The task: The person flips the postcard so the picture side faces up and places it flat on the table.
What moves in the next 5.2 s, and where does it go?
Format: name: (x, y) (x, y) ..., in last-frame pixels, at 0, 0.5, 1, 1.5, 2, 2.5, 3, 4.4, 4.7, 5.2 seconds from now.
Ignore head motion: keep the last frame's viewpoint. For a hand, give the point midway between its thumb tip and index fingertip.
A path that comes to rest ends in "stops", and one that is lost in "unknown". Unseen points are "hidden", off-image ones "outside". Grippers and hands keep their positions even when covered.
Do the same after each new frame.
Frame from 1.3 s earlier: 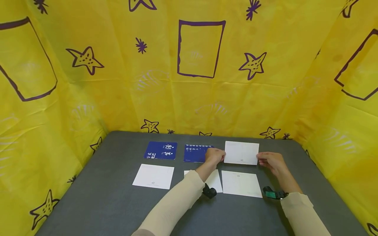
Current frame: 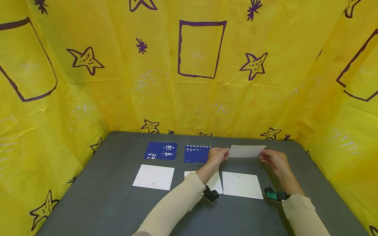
pink postcard with three lines of red text: (246, 151) (244, 155) (242, 155) (242, 155) (242, 157) stops
left hand: (228, 151) (228, 154) (225, 152) (225, 153) (225, 157) (226, 159) (223, 159) (224, 159) (222, 156) (205, 160)
right hand: (262, 151) (255, 154) (255, 154) (255, 156) (255, 158) (257, 159) (255, 160) (255, 159) (253, 156) (236, 160)

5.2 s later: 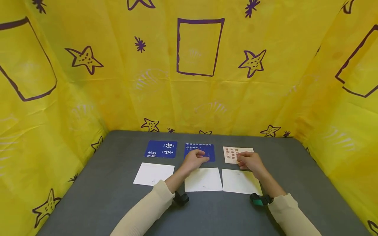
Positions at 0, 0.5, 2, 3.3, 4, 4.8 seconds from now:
left hand: (205, 158) (175, 157) (138, 171) (138, 173) (137, 173) (137, 169)
right hand: (236, 157) (212, 160) (169, 176) (173, 174) (172, 176) (173, 173)

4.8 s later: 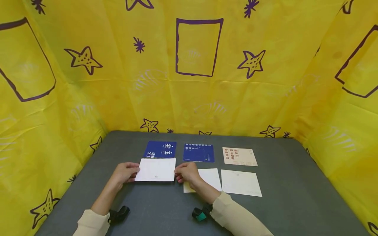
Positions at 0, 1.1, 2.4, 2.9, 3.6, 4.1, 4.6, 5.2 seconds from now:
right hand: (172, 173) (173, 166) (174, 164) (173, 164) (172, 166) (171, 168) (170, 172) (168, 175)

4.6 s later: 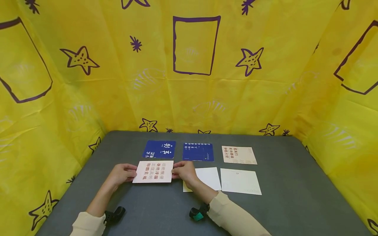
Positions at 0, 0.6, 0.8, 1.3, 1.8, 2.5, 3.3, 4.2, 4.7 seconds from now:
left hand: (133, 174) (131, 175) (131, 176) (135, 171) (153, 169) (174, 177) (180, 178) stops
right hand: (169, 171) (167, 175) (166, 175) (169, 171) (188, 168) (212, 171) (214, 175) stops

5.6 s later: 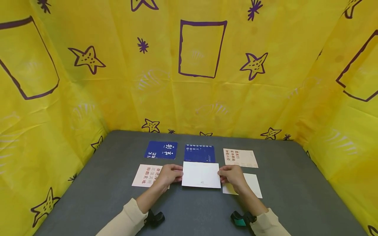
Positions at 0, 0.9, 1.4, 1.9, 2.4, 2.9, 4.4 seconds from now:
white postcard with dark text: (201, 175) (200, 172) (200, 170) stops
left hand: (181, 173) (181, 170) (180, 169) (178, 166) stops
right hand: (217, 174) (217, 170) (217, 169) (217, 167) (217, 166) (218, 166) (218, 171)

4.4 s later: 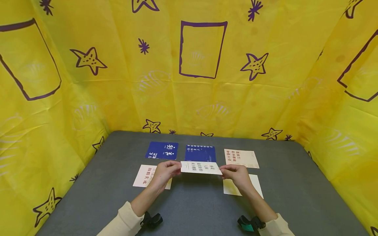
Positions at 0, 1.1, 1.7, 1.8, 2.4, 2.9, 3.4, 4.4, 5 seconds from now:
white postcard with dark text: (201, 168) (201, 170) (201, 173) (201, 173) (199, 177) (199, 179) stops
left hand: (179, 167) (181, 168) (181, 174) (181, 174) (179, 177) (179, 180) (181, 179) (214, 178) (226, 186)
right hand: (219, 171) (219, 171) (218, 174) (217, 174) (216, 179) (215, 181) (218, 181) (248, 182) (257, 184)

